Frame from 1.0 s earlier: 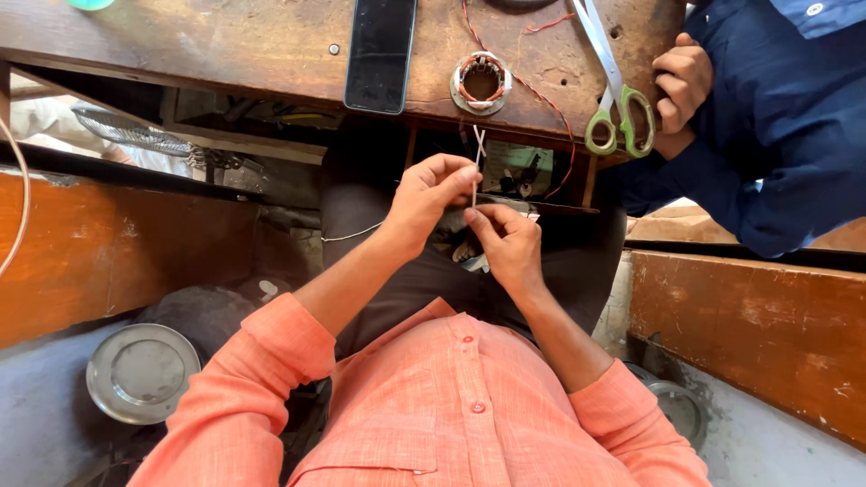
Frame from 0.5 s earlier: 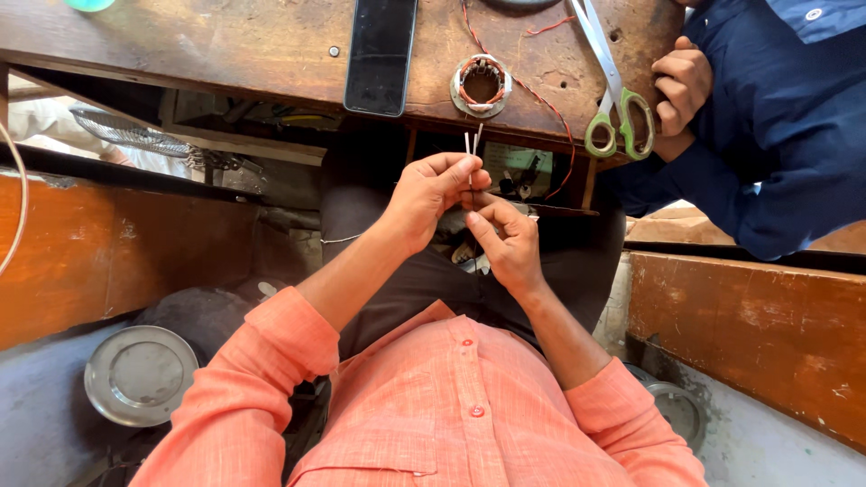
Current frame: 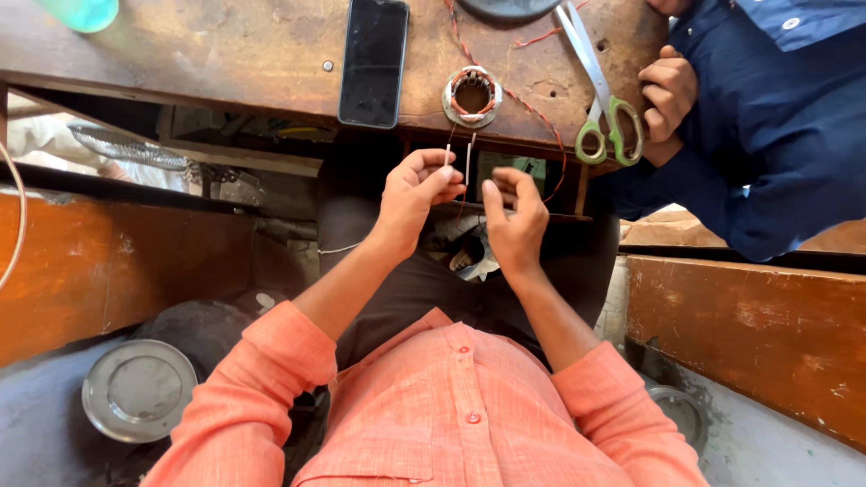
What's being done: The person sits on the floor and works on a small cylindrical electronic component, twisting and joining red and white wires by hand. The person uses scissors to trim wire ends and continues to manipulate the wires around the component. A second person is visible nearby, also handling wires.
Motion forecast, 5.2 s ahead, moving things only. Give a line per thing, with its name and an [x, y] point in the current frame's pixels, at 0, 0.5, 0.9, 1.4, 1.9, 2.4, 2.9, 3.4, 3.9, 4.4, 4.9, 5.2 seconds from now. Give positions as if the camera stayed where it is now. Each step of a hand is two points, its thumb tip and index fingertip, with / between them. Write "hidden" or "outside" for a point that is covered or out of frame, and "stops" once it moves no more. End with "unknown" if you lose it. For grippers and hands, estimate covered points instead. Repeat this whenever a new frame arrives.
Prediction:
white-sleeved lead wires: [457, 158] [462, 151] [467, 163] [465, 159] [468, 154] [471, 151] [475, 145] [473, 143] [481, 123] stops
left hand: [448, 169]/[452, 158] [447, 168]/[450, 159] [457, 157]/[468, 161] [459, 157]/[473, 156] [460, 150]/[463, 149] [470, 155]/[479, 153] [474, 150]/[481, 147] [474, 146]/[482, 142] [447, 137]/[482, 92] [473, 137]/[506, 62] [477, 133]/[489, 80] [474, 139]/[488, 93]
right hand: [491, 184]/[497, 174] [474, 151]/[487, 143] [482, 189]/[483, 174] [475, 187]/[477, 173] [479, 172]/[497, 162] [483, 164]/[484, 154] [487, 166]/[484, 155] [484, 163]/[482, 150] [492, 140]/[488, 128] [488, 134]/[485, 121] [500, 123]/[492, 113] [497, 124]/[488, 116]

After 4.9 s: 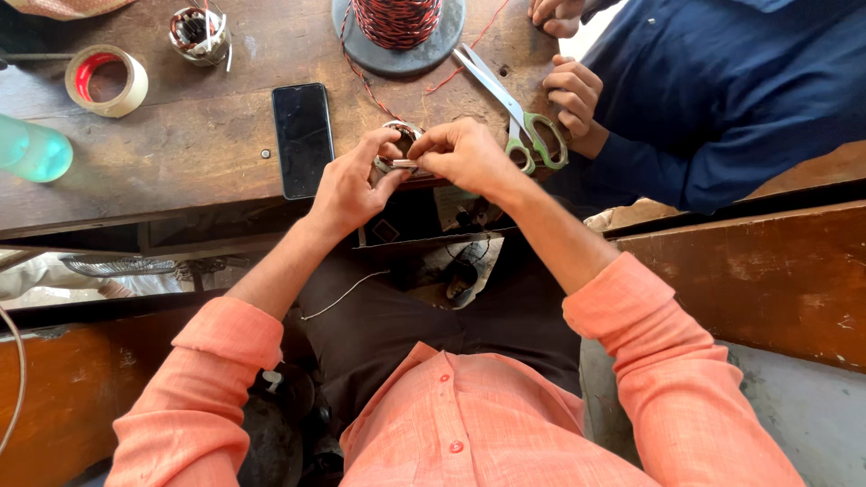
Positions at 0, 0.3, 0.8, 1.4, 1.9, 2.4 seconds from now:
left hand: [404, 177]/[395, 131] [402, 182]/[399, 141] [389, 178]/[399, 146] [368, 169]/[374, 164] [392, 180]/[391, 168] [394, 174]/[396, 166]

